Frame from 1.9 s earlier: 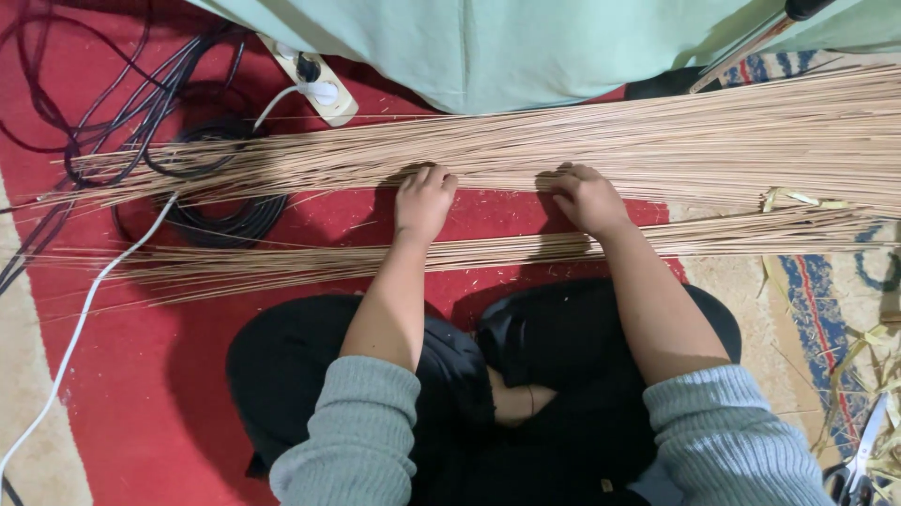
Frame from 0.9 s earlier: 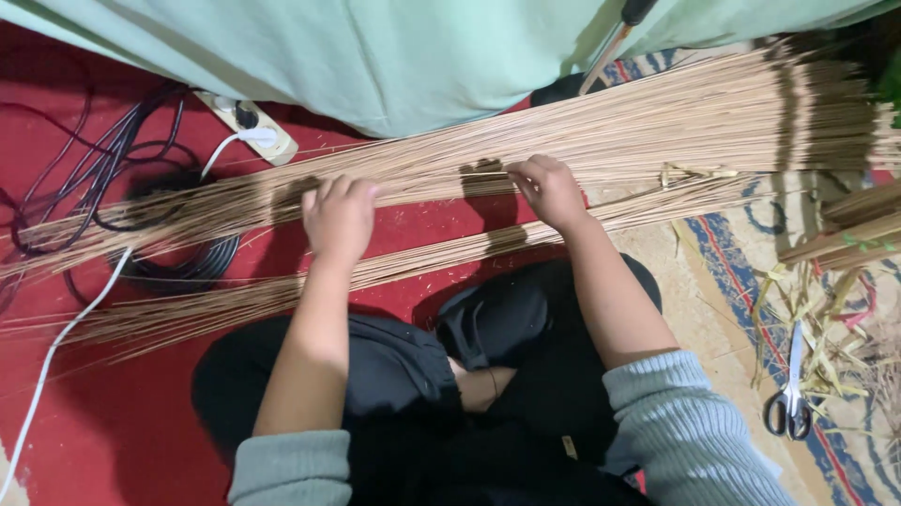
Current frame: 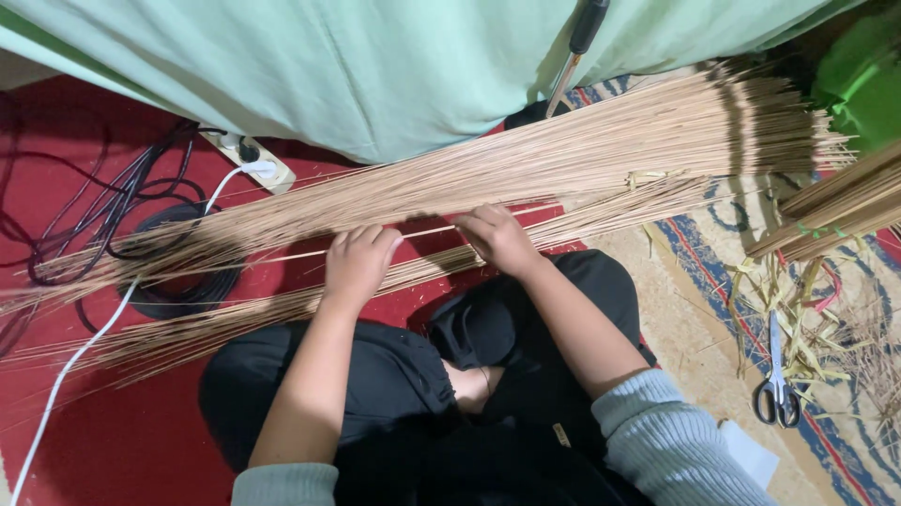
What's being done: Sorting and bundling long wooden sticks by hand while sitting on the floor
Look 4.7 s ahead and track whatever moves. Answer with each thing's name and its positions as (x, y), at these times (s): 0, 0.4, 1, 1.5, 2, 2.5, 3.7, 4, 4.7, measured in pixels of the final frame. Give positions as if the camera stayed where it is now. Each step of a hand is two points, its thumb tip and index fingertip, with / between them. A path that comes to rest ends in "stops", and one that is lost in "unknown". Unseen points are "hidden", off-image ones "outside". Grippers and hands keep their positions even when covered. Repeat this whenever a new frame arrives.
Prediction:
long thin wooden stick: (445, 228) (439, 212) (439, 216) (439, 210) (440, 223) (437, 213) (441, 228) (439, 238) (438, 236)
left hand: (397, 243)/(394, 243) (369, 235)/(362, 238) (385, 235)/(383, 232) (375, 232)/(371, 231) (387, 238)/(384, 235) (384, 234)/(381, 230) (405, 240)/(396, 238) (429, 243)/(420, 249) (422, 245)/(419, 243)
right hand: (459, 227)/(455, 225) (503, 203)/(505, 199) (494, 209)/(494, 202) (506, 202)/(505, 199) (480, 218)/(474, 216) (501, 204)/(496, 194) (472, 222)/(468, 219) (458, 235)/(456, 234) (458, 238)/(455, 228)

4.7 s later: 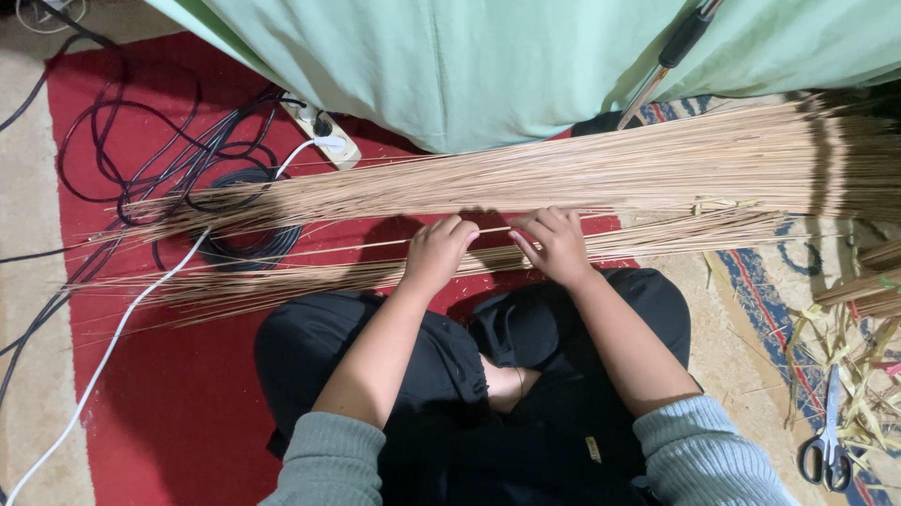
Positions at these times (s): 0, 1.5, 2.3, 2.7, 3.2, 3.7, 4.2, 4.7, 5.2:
left hand: (476, 236)/(473, 233) (482, 237)/(481, 233) (472, 236)/(471, 231) (426, 230)/(423, 229) (446, 234)/(442, 233) (402, 225)/(403, 227) (271, 252)/(282, 256) (476, 242)/(461, 208) (404, 254)/(405, 257)
right hand: (513, 233)/(512, 223) (513, 234)/(505, 232) (519, 226)/(518, 229) (548, 219)/(546, 213) (535, 225)/(531, 220) (541, 219)/(533, 215) (551, 217)/(546, 216) (516, 242)/(508, 237) (534, 238)/(529, 236)

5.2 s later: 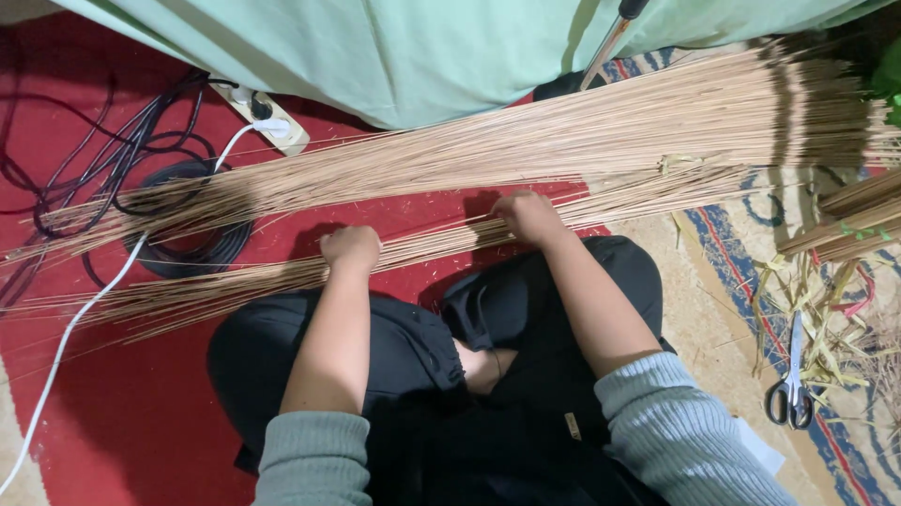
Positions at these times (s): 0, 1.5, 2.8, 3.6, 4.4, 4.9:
long thin wooden stick: hidden hidden (456, 157) (454, 205) (460, 179) (458, 178)
left hand: (366, 242)/(368, 244) (404, 199)/(402, 198) (351, 177)/(343, 176) (409, 218)/(408, 214) (350, 202)/(343, 202) (356, 202)/(352, 202)
right hand: (500, 215)/(495, 213) (475, 194)/(473, 188) (482, 159)/(478, 147) (471, 210)/(459, 202) (517, 178)/(520, 174) (523, 180)/(522, 175)

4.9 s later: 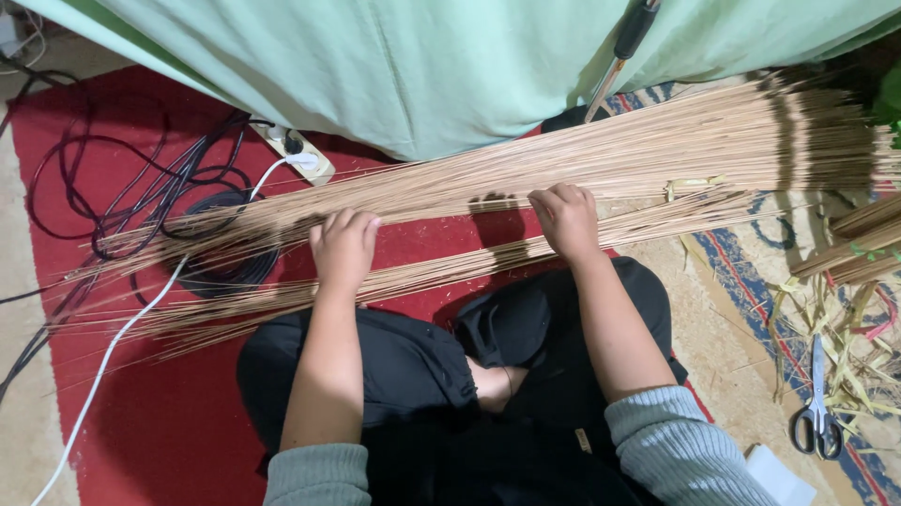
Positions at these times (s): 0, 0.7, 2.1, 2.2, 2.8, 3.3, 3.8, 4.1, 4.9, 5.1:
long thin wooden stick: (472, 201) (470, 215) (465, 239) (466, 240) (470, 226) (473, 223) (471, 223) (472, 226) stops
left hand: (378, 224)/(374, 224) (406, 232)/(397, 232) (452, 248)/(442, 237) (450, 246)/(443, 236) (430, 231)/(435, 232) (430, 233)/(430, 232) (427, 237)/(424, 238) (427, 237)/(423, 243) (436, 241)/(425, 252) (434, 238)/(420, 252)
right hand: (533, 203)/(532, 198) (517, 213)/(513, 207) (480, 240)/(477, 238) (478, 241)/(477, 239) (505, 226)/(508, 226) (506, 223)/(510, 223) (504, 225)/(502, 223) (504, 226)/(501, 224) (490, 230)/(487, 231) (490, 231)/(486, 232)

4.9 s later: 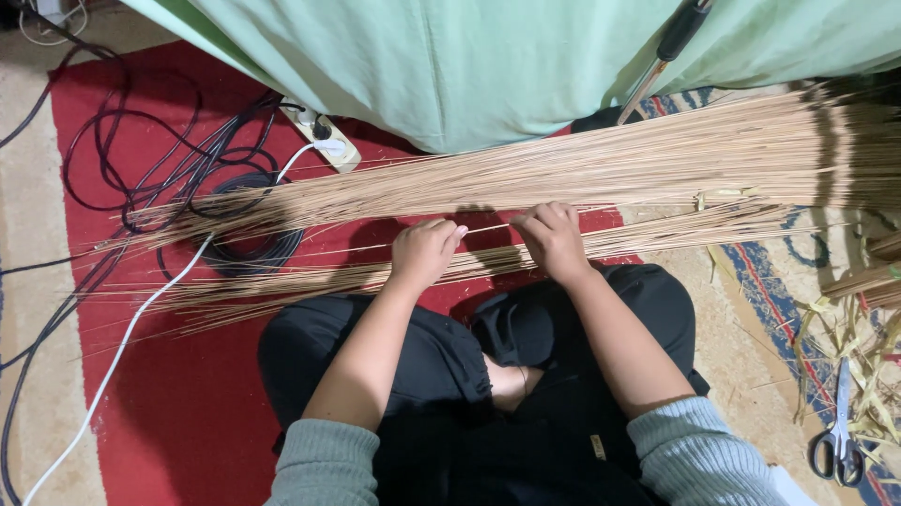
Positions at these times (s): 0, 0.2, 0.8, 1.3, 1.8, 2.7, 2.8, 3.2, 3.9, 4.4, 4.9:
long thin wooden stick: (496, 226) (495, 226) (495, 226) (499, 209) (500, 209) (498, 204) (500, 202) (499, 206) (486, 231) (488, 235) (488, 225)
left hand: (462, 233)/(449, 243) (460, 229)/(445, 243) (461, 233)/(457, 232) (445, 223)/(443, 220) (443, 222)/(438, 221) (418, 215)/(414, 214) (389, 207)/(386, 207) (280, 196)/(284, 206) (472, 241)/(456, 235) (474, 237)/(458, 244) (458, 229)/(445, 234)
right hand: (517, 225)/(514, 225) (517, 226)/(513, 227) (517, 226)/(514, 224) (553, 207)/(549, 202) (549, 211)/(544, 203) (556, 208)/(552, 204) (567, 202)/(561, 201) (565, 206)/(560, 203) (512, 234)/(500, 229) (504, 237)/(498, 234) (513, 226)/(511, 223)

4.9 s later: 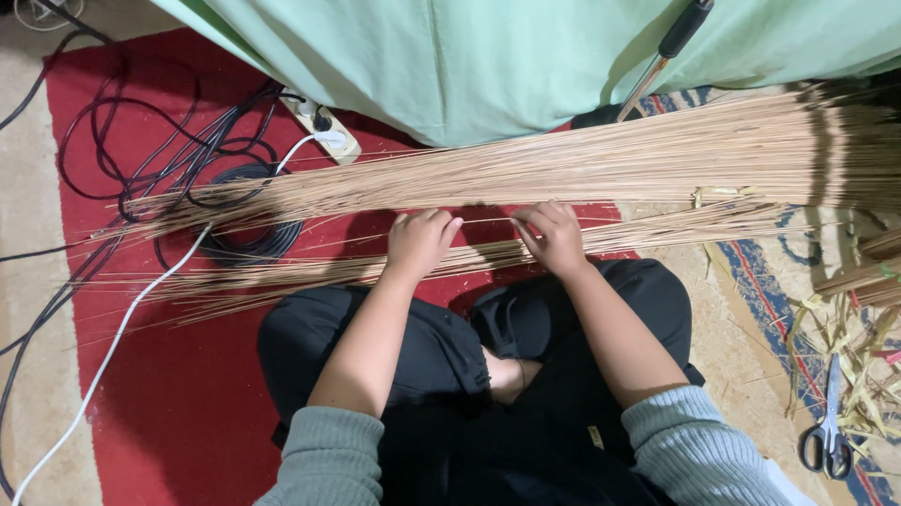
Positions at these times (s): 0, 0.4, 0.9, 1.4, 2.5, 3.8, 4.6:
left hand: (459, 223)/(445, 228) (474, 239)/(457, 234) (464, 228)/(461, 226) (470, 233)/(463, 230) (468, 240)/(467, 232) stops
right hand: (514, 220)/(512, 217) (504, 230)/(504, 229) (505, 230)/(504, 229) (507, 229)/(505, 228) (501, 232)/(498, 231) stops

